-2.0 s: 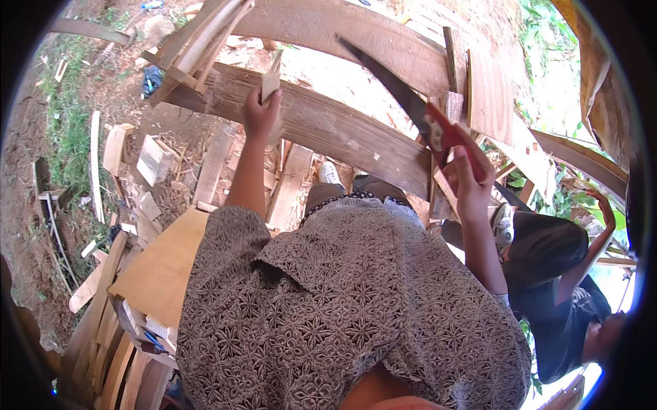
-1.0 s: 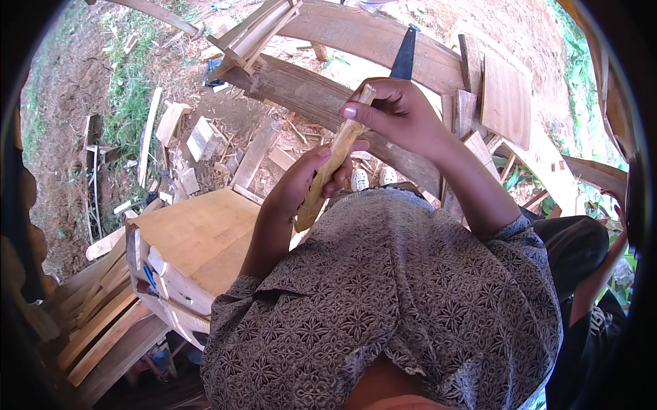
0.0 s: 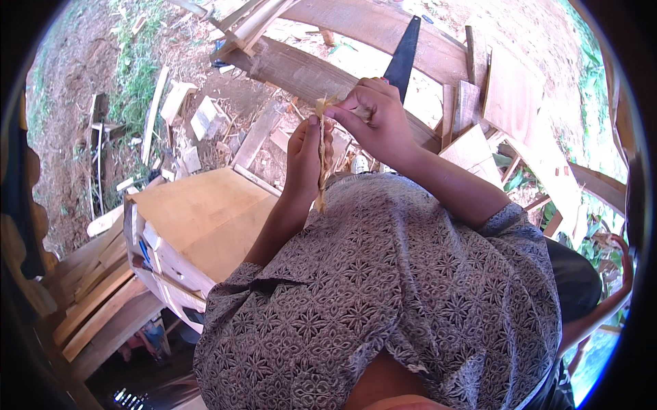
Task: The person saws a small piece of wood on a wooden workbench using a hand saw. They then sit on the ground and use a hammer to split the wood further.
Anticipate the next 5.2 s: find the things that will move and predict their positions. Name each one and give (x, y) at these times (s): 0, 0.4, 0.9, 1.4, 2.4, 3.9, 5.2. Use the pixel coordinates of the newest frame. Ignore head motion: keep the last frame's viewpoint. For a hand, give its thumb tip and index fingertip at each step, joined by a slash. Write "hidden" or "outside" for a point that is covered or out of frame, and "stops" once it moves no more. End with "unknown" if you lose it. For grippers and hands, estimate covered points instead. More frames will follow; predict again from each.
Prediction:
small splintered wood strip: (321, 154) (291, 126) (304, 221) (321, 193) (137, 84) (117, 118) (114, 156)
left hand: (310, 117)/(329, 128) (281, 125)/(288, 127) (296, 151)/(303, 156) (321, 141)/(328, 148) (125, 73)/(123, 71) (110, 117)/(114, 113) (144, 151)/(148, 152)
right hand: (330, 115)/(345, 113) (307, 129)/(319, 132) (315, 147)/(314, 149) (327, 142)/(327, 149) (137, 61)/(137, 64) (109, 115)/(112, 114) (112, 159)/(110, 158)

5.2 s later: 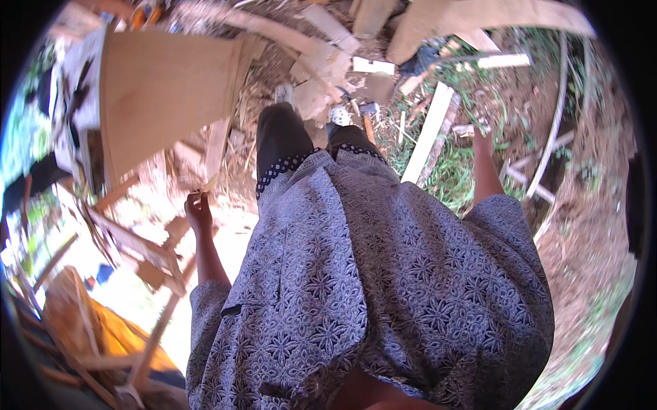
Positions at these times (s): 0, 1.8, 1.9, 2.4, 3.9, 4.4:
small splintered wood strip: (467, 130) (318, 178) (319, 180) (335, 196) (269, 140) (251, 140)
small wooden stool with grey stripe: (274, 168) (274, 168) (275, 169) (268, 163) (341, 199) (344, 181)
wide wooden board: (324, 195) (324, 195) (324, 195) hidden (259, 155) (253, 153)
left hand: (202, 194)/(196, 192) (268, 184)/(267, 187) (270, 182)/(269, 185) (270, 170)/(271, 172) (341, 195)/(343, 192) (340, 184)/(338, 178)
right hand: (470, 125)/(483, 127) (313, 182)/(321, 177) (316, 186)/(323, 178) (341, 195)/(337, 193) (260, 147)/(257, 138) (253, 151)/(247, 141)

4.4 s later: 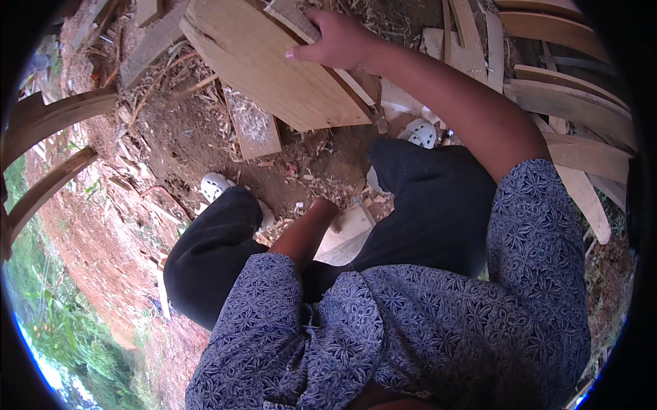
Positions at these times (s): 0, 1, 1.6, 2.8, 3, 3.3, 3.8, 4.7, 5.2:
small splintered wood strip: (308, 36) (415, 94) (364, 89) (259, 87) (302, 79) (365, 78) (380, 92) (379, 109) (351, 110)
wide wooden board: (275, 67) (331, 103) (325, 102) (288, 110) (281, 104) (303, 101) (301, 92) (310, 114) (310, 114)
left hand: (335, 232)/(331, 217) (218, 100)/(233, 74) (280, 99)/(280, 103) (313, 143)/(320, 140) (304, 124)/(308, 125) (302, 126)/(295, 131) (260, 109)/(237, 110) (171, 100)/(171, 98) (153, 82)/(159, 80)
right hand: (289, 58)/(294, 31) (388, 85)/(402, 56) (353, 87)/(361, 68) (274, 101)/(266, 86) (288, 89)/(290, 66) (349, 81)/(361, 60) (369, 87)/(376, 78) (388, 85)/(368, 82) (369, 81)/(336, 85)

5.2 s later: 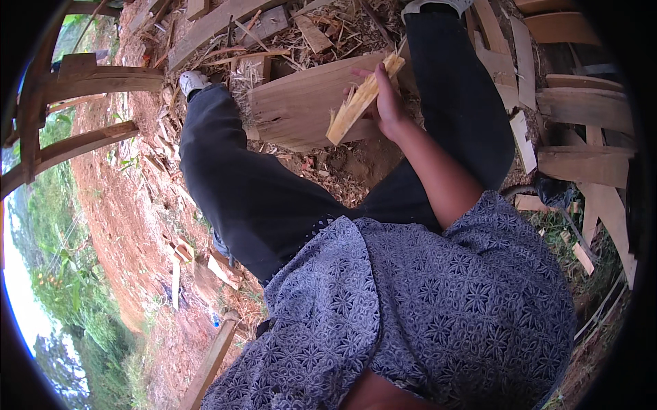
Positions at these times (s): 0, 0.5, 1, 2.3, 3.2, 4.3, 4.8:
small splintered wood strip: (364, 97) (352, 65) (312, 91) (299, 100) (310, 108) (311, 106) (317, 105)
hatchet-style hammer with wooden handle: hidden (466, 202) (466, 202) (508, 217) (362, 169) (364, 172) (375, 175)
left hand: (196, 68)/(202, 67) (208, 120)/(212, 121) (262, 105)/(268, 54) (291, 89)/(281, 80) (294, 96)/(286, 97) (299, 83)/(290, 78) (302, 83)/(295, 85)
right hand: (380, 65)/(351, 74) (335, 72)/(346, 73) (303, 108)/(312, 96) (521, 203)/(512, 176) (343, 157)/(344, 129) (341, 149)/(342, 127) (351, 157)/(355, 127)

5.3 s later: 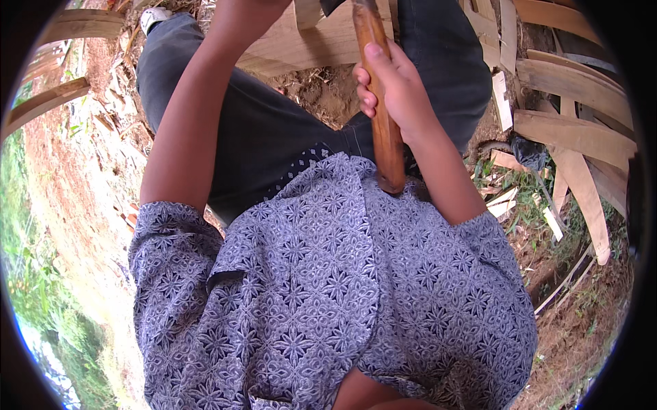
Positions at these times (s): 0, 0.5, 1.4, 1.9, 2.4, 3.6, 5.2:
small splintered wood strip: (307, 12) (301, 14) (300, 8) (304, 5) (299, 10) (299, 9) outside
hatchet-style hammer with wooden handle: (378, 80) (379, 71) (361, 60) (366, 60) (358, 59) (371, 64) (376, 39)
right hand: (374, 44)/(359, 41) (361, 48)/(350, 37) (339, 44)/(344, 26) (353, 38)/(343, 37) (338, 48)/(340, 35) (369, 34)/(345, 35) (381, 7)/(354, 7)

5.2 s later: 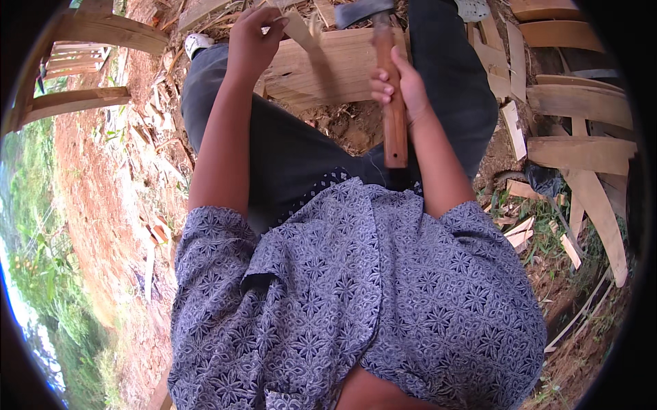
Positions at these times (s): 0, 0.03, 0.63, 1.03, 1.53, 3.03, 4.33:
hatchet-style hammer with wooden handle: (390, 77) (394, 73) (357, 80) (362, 77) (366, 77) (358, 62) (346, 76)
left hand: (284, 20)/(277, 13) (284, 19)/(277, 12) (285, 18)/(282, 10) (278, 17)/(277, 10) (286, 13)/(289, 4) (271, 15)/(272, 6) (270, 18)/(272, 8)
right hand: (393, 48)/(371, 48) (395, 44)/(375, 45) (341, 80)/(340, 53) (336, 70)/(339, 44) (344, 67)/(342, 61) (334, 64)/(333, 33) (336, 82)/(326, 59)

